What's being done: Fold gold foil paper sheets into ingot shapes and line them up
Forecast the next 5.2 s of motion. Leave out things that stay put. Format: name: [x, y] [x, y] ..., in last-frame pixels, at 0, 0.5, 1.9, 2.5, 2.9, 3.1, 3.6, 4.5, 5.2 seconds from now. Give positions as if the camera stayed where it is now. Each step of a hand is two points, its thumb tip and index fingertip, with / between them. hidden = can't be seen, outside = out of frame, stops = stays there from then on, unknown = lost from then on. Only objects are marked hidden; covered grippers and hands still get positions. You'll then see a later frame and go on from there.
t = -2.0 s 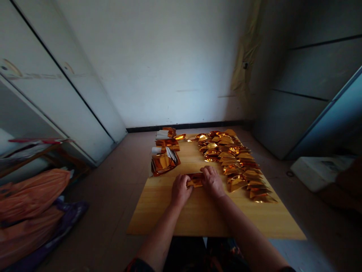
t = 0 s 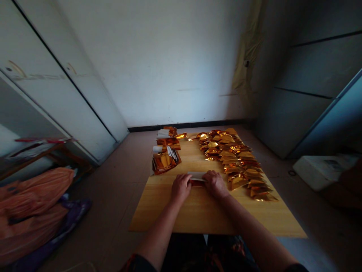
gold foil paper sheet: [197, 179] [196, 178] [196, 182] [196, 185] [196, 186] [197, 186] [198, 183] [195, 182] [192, 181]
left hand: [188, 184]/[192, 176] [187, 184]/[191, 178] [192, 185]/[191, 186] [192, 185]/[194, 177] [194, 185]/[194, 184] [193, 185]/[195, 183] [191, 188]/[196, 181] stops
right hand: [205, 180]/[203, 179] [203, 182]/[203, 181] [202, 177]/[198, 170] [198, 182]/[196, 181] [200, 186]/[199, 186] [204, 191]/[201, 187] [204, 189]/[201, 185] [198, 192]/[196, 179] [194, 187]/[192, 175]

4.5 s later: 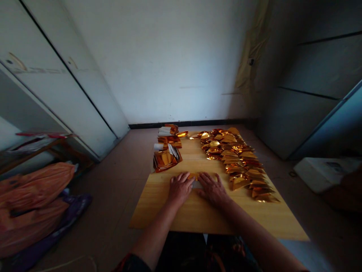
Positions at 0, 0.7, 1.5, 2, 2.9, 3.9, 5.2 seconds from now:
left hand: [190, 185]/[195, 178] [190, 186]/[195, 178] [196, 191]/[198, 181] [195, 187]/[197, 184] [194, 185]/[196, 183] [196, 187]/[198, 187] [196, 184]/[197, 185]
right hand: [199, 191]/[197, 178] [195, 186]/[193, 173] [202, 189]/[200, 184] [201, 187]/[200, 184] [202, 181]/[203, 182] [207, 181]/[202, 179] [203, 185]/[199, 183]

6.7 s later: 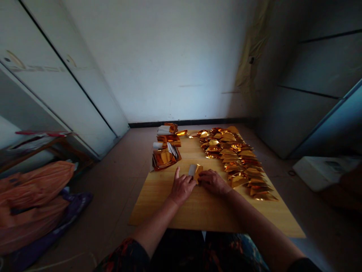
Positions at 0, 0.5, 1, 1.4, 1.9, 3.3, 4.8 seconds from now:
left hand: [194, 181]/[194, 184] [193, 180]/[193, 183] [190, 183]/[196, 182] [189, 187]/[195, 183] [188, 188]/[194, 185] [191, 192]/[195, 183] [189, 175]/[191, 176]

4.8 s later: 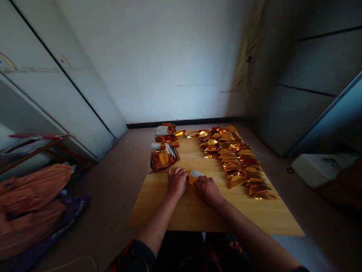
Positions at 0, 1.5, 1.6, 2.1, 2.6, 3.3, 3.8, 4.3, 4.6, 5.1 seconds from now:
left hand: [187, 176]/[189, 177] [189, 179]/[191, 178] [189, 179]/[191, 178] [188, 182]/[192, 179] [188, 188]/[192, 183] [188, 189]/[191, 185] [189, 190]/[194, 182] [190, 190]/[193, 182] [189, 190]/[193, 182] [190, 184]/[191, 180]
right hand: [196, 188]/[195, 188] [197, 182]/[197, 182] [194, 185]/[195, 180] [199, 181]/[198, 182] [197, 181]/[198, 182] [197, 177]/[199, 178] [197, 176]/[199, 177] [201, 176]/[199, 177] [200, 179]/[199, 176] [200, 178]/[198, 179]

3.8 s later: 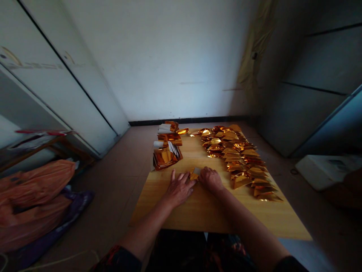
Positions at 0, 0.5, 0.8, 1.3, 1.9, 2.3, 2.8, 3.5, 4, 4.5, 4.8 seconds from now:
left hand: [192, 189]/[197, 181] [193, 189]/[196, 181] [192, 189]/[196, 181] [193, 183]/[194, 179] [191, 179]/[193, 179] [191, 179]/[194, 177] [192, 180]/[193, 178] [195, 184]/[192, 181] stops
right hand: [200, 175]/[202, 176] [204, 175]/[203, 176] [203, 178]/[202, 175] [204, 177]/[201, 178] [201, 185]/[198, 184] [198, 182]/[198, 185] [201, 180]/[195, 180] [199, 180]/[198, 180] [198, 179]/[198, 178] [203, 177]/[199, 176] [203, 177]/[199, 175]

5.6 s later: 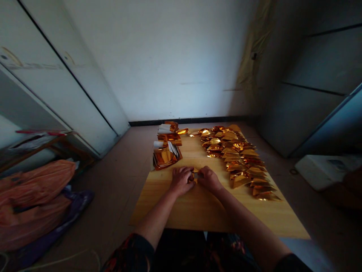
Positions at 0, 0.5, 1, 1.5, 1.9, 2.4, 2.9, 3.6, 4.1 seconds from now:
left hand: [195, 183]/[193, 181] [192, 180]/[194, 179] [187, 182]/[193, 178] [190, 180]/[192, 175] [192, 180]/[195, 176] [192, 178]/[195, 175] [195, 176]/[196, 174] [191, 170]/[196, 168] [191, 169]/[195, 166]
right hand: [202, 178]/[199, 176] [198, 181]/[198, 178] [197, 180]/[197, 182] [198, 180]/[199, 182] [197, 183]/[196, 184] [202, 179]/[203, 181] [201, 180]/[202, 177] [205, 171]/[204, 171] [205, 170]/[204, 171]

